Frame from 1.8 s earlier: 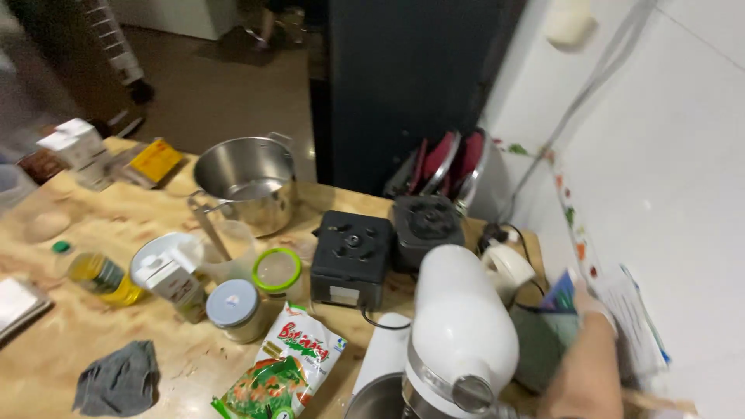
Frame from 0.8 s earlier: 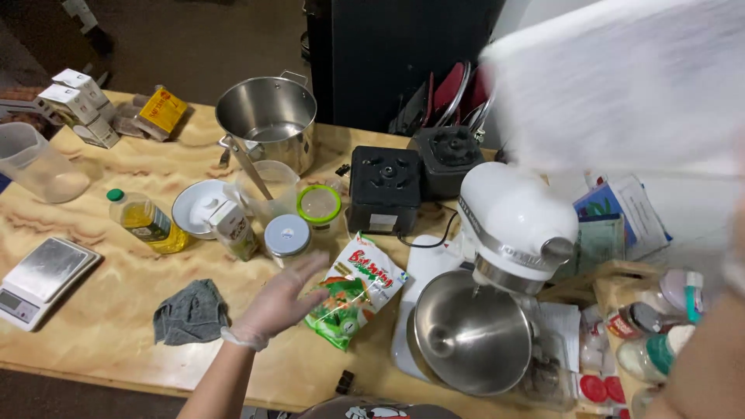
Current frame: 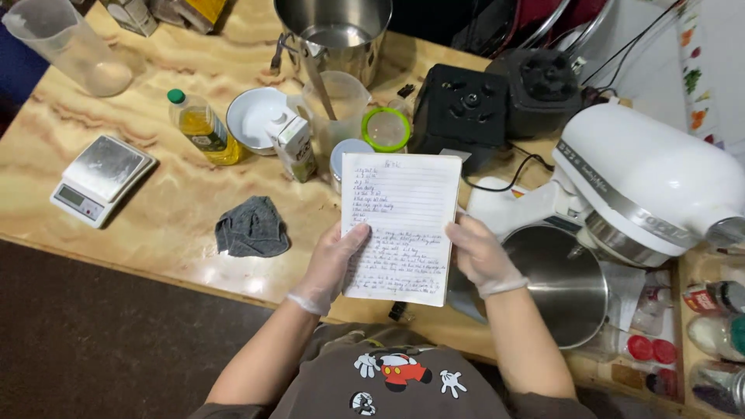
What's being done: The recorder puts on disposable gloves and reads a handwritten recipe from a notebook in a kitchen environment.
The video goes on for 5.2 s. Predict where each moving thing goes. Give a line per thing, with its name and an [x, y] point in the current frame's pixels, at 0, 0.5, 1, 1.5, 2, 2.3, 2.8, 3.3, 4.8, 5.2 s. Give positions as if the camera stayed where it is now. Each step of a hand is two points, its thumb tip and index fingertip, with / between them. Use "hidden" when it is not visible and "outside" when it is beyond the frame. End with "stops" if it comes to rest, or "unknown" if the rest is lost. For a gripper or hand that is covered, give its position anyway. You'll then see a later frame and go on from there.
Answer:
handwritten recipe notebook: [398, 228] [390, 248] [379, 256] [392, 249] [387, 255] [390, 252] [390, 255] [392, 255] [388, 264] [402, 260]
left hand: [362, 225]/[374, 220] [371, 236]/[353, 207] [310, 228]/[374, 221] [288, 233]/[354, 221] [308, 227]/[364, 224] [304, 233]/[364, 226] [311, 233]/[362, 227] [306, 232]/[360, 224] [356, 244]/[381, 246] [350, 241]/[379, 244]
right hand: [450, 226]/[429, 209] [422, 246]/[407, 250] [440, 239]/[421, 239] [484, 230]/[459, 224] [457, 240]/[431, 237] [470, 239]/[443, 230] [461, 243]/[437, 235] [467, 242]/[441, 233] [434, 246]/[410, 232] [432, 246]/[409, 229]

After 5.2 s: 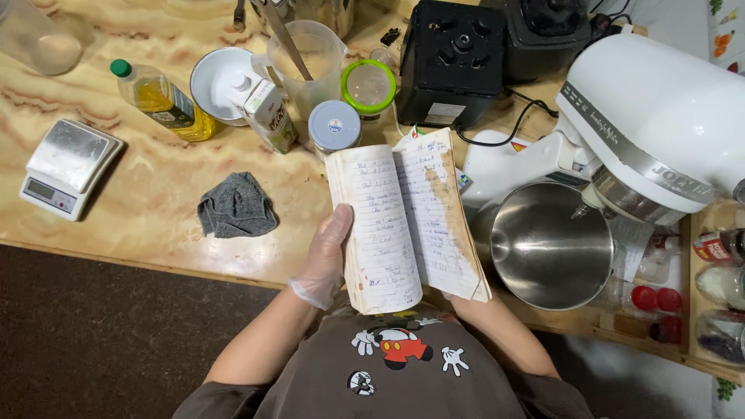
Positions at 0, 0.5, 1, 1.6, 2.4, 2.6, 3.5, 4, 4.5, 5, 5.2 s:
handwritten recipe notebook: [403, 223] [385, 219] [385, 229] [407, 239] [422, 234] [416, 232] [392, 232] [405, 240] stops
left hand: [344, 207]/[376, 207] [346, 212]/[365, 215] [358, 213]/[368, 216] [376, 214]/[390, 214] [361, 205]/[388, 206] [357, 203]/[380, 207] [372, 216]/[385, 215] [366, 212]/[381, 207] stops
right hand: [435, 207]/[409, 189] [406, 226]/[430, 168] [449, 205]/[409, 180] [444, 194]/[398, 185] [439, 197]/[405, 187] [437, 196]/[406, 187] [436, 188]/[406, 178] [415, 206]/[394, 193] [426, 198]/[400, 192] [448, 204]/[415, 200] [454, 200]/[419, 198]

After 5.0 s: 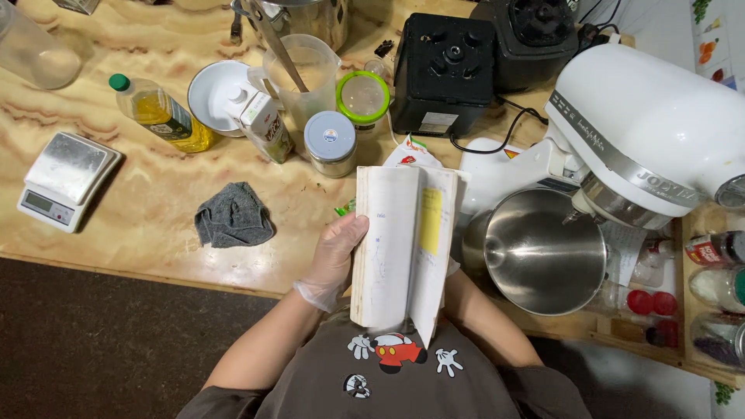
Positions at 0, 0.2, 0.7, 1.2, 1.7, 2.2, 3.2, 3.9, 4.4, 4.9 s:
handwritten recipe notebook: [405, 249] [405, 249] [388, 225] [368, 235] [371, 238] [374, 227] [374, 225] [399, 232] [368, 241] [349, 233]
left hand: [363, 220]/[380, 214] [360, 221]/[376, 217] [323, 211]/[337, 199] [332, 214]/[348, 205] [337, 214]/[352, 206] [313, 213]/[328, 204] [295, 206]/[317, 202] [342, 207]/[362, 200] [367, 205]/[395, 206] [354, 209]/[374, 208]
right hand: [445, 211]/[413, 207] [450, 207]/[416, 205] [476, 214]/[423, 204] [450, 258]/[402, 194] [428, 269]/[388, 203] [422, 229]/[401, 208] [454, 213]/[436, 202] [446, 224]/[430, 193] [399, 229]/[411, 171] [382, 224]/[407, 174]

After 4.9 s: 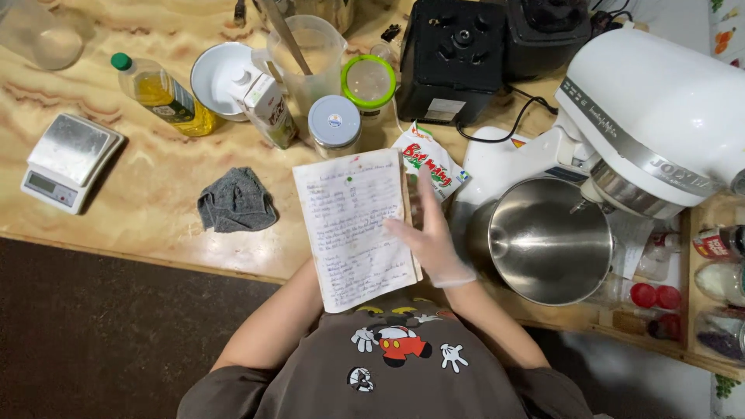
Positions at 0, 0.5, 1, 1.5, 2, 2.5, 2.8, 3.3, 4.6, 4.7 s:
handwritten recipe notebook: [356, 229] [379, 215] [365, 223] [357, 238] [350, 226] [354, 222] stops
green and white tapioca starch bag: [428, 165] [428, 165] [428, 165] [428, 165] [435, 204] [450, 152] [455, 161] stops
black binder clip: hidden hidden hidden hidden [400, 270] [400, 270] [404, 264] [405, 257] [402, 250] [402, 250]
left hand: [362, 206]/[381, 205] [327, 206]/[352, 206] [335, 218]/[348, 221] [337, 262]/[346, 270] [333, 247]/[335, 250] [338, 251]/[329, 234] [349, 261]/[337, 230] [351, 265]/[344, 229] stops
right hand: [391, 222]/[417, 173] [410, 210]/[404, 196] [389, 235]/[386, 212] [376, 247]/[373, 233] [387, 254]/[389, 240] [415, 228]/[428, 207] [398, 273]/[404, 243] [404, 264]/[402, 249] [403, 253]/[400, 245] [403, 253]/[400, 244]

